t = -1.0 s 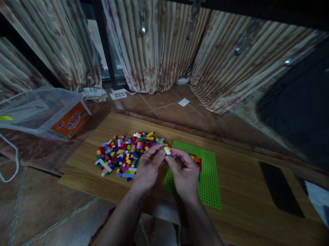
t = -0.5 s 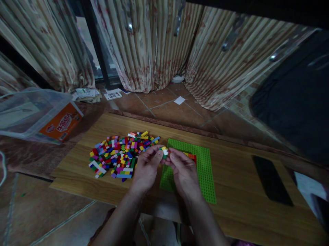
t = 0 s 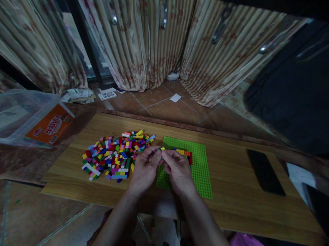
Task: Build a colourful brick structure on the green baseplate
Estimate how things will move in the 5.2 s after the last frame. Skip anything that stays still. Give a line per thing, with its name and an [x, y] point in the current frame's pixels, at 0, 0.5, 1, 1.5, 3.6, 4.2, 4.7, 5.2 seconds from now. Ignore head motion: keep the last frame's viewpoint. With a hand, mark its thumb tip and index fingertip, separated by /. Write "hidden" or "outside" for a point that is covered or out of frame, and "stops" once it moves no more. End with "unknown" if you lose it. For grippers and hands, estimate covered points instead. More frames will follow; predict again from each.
small green, yellow and white brick cluster: [162, 150] [161, 152] [160, 151] [162, 153] [150, 151] [148, 151] [149, 152] hidden
left hand: [166, 152]/[165, 150] [165, 153]/[164, 151] [162, 151]/[162, 148] [162, 155]/[163, 150] [149, 154]/[151, 145] [150, 154]/[150, 146] [142, 155]/[147, 150] [141, 144]/[139, 141]
right hand: [162, 152]/[162, 155] [162, 154]/[161, 155] [164, 153]/[163, 153] [166, 150]/[163, 154] [160, 142]/[144, 142] [152, 150]/[147, 142] [149, 155]/[147, 146] [148, 156]/[147, 145]

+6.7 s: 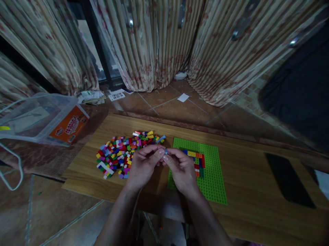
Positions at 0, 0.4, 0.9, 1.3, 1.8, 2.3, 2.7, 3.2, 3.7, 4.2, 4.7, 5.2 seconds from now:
small dark and light blue brick piece: [166, 152] [160, 152] [152, 153] hidden hidden hidden hidden hidden hidden hidden hidden hidden
multicoloured red, pink and blue brick cluster: hidden hidden hidden hidden hidden hidden [122, 144] [143, 149] [150, 151] [144, 150] [141, 149] [136, 152]
left hand: [166, 150]/[167, 150] [159, 146]/[162, 147] [148, 156]/[150, 149] [131, 147]/[136, 140] [118, 146]/[123, 145] [121, 151]/[124, 146] [121, 146]/[124, 143] [137, 150]/[138, 147] [154, 141]/[156, 148] [154, 141]/[151, 149] [152, 141]/[151, 149] [147, 144]/[145, 151]
right hand: [163, 155]/[163, 153] [161, 154]/[158, 153] [156, 157]/[155, 153] [156, 157]/[154, 153] [156, 156]/[154, 154] [155, 156]/[153, 154] [155, 156]/[153, 154] [157, 150]/[154, 148] [158, 150]/[155, 149] [167, 147]/[165, 147] [165, 203]/[169, 199] [168, 204]/[165, 206]

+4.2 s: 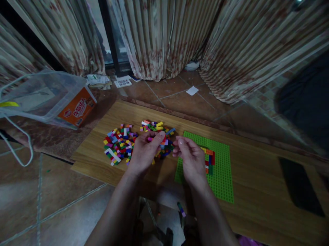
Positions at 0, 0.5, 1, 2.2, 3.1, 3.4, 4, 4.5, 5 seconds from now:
multicoloured red, pink and blue brick cluster: [156, 140] [154, 138] [149, 141] [168, 145] [169, 149] [170, 150] [182, 147] [177, 148] [177, 144]
left hand: [167, 131]/[163, 140] [166, 131]/[163, 139] [162, 134]/[158, 141] [167, 132]/[163, 144] [178, 140]/[180, 143] [178, 141]/[180, 146] [169, 134]/[176, 142] [169, 135]/[173, 137] [176, 135]/[176, 139]
right hand: [180, 140]/[177, 139] [176, 195]/[179, 191] [174, 195]/[172, 197] [177, 139]/[169, 153] [184, 140]/[177, 150] [184, 141]/[178, 151] [195, 138]/[182, 141] [183, 136]/[174, 142] [181, 137]/[178, 144]

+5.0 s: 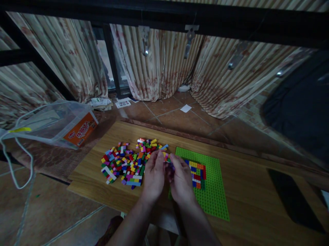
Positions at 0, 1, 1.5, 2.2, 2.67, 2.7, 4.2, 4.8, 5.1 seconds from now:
multicoloured red, pink and blue brick cluster: [167, 160] [171, 167] [170, 160] [153, 155] hidden hidden hidden hidden hidden
small yellow and pink brick stack: hidden [160, 159] [139, 160] [130, 160] [139, 152] [141, 151] [158, 153] stops
left hand: [166, 152]/[167, 155] [159, 149]/[159, 158] [136, 144]/[133, 154] [128, 143]/[127, 150] [137, 145]/[137, 151] [139, 145]/[138, 151] [159, 151]/[159, 152] [160, 151]/[158, 155] [155, 148]/[157, 157]
right hand: [170, 154]/[169, 160] [172, 158]/[168, 161] [165, 156]/[166, 158] [150, 153]/[149, 150] [150, 154]/[149, 150] [151, 153]/[150, 150] [160, 149]/[157, 155] [160, 152]/[159, 156] [159, 152]/[158, 158]

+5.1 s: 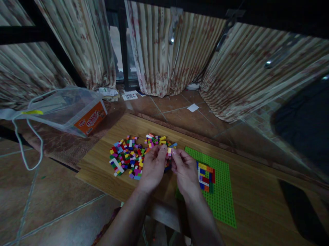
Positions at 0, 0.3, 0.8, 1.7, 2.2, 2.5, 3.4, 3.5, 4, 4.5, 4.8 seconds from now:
small yellow and pink brick stack: [169, 152] [170, 152] [173, 157] [172, 160] [170, 158] [173, 158] [172, 160] [172, 161] [171, 162] [165, 159] [161, 157]
left hand: [169, 145]/[169, 155] [171, 149]/[170, 154] [173, 148]/[170, 156] [171, 150]/[174, 153] [157, 145]/[162, 144] [168, 159]/[172, 154] [171, 157]/[174, 157] [171, 158]/[174, 159] [158, 153]/[159, 151] [160, 152]/[170, 147] [116, 148]/[116, 137]
right hand: [173, 149]/[170, 156] [172, 151]/[169, 157] [176, 153]/[175, 157] [175, 149]/[169, 155] [171, 155]/[170, 148] [178, 150]/[174, 145] [173, 155]/[173, 154] [173, 156]/[173, 156] [173, 154]/[173, 152] [169, 152]/[163, 152] [161, 150]/[162, 147]

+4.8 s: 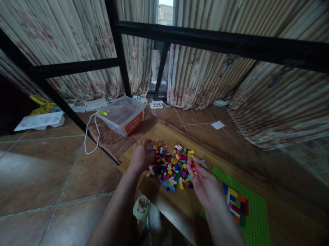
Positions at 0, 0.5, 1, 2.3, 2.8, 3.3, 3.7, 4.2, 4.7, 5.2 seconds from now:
light blue brick: hidden hidden hidden [201, 164] [207, 178] [210, 175] [210, 176] [211, 179] [204, 175] [195, 169]
left hand: [152, 151]/[152, 141] [152, 154]/[155, 144] [163, 159]/[172, 145] [207, 169]/[204, 176] [209, 169]/[208, 178] [223, 178]/[218, 184] [223, 177]/[216, 186] [227, 181]/[220, 186] [208, 165]/[211, 171] [198, 160]/[201, 158]
right hand: [195, 163]/[196, 160] [176, 160]/[168, 157] [181, 166]/[176, 160] [214, 166]/[205, 173] [227, 171]/[216, 179] stops

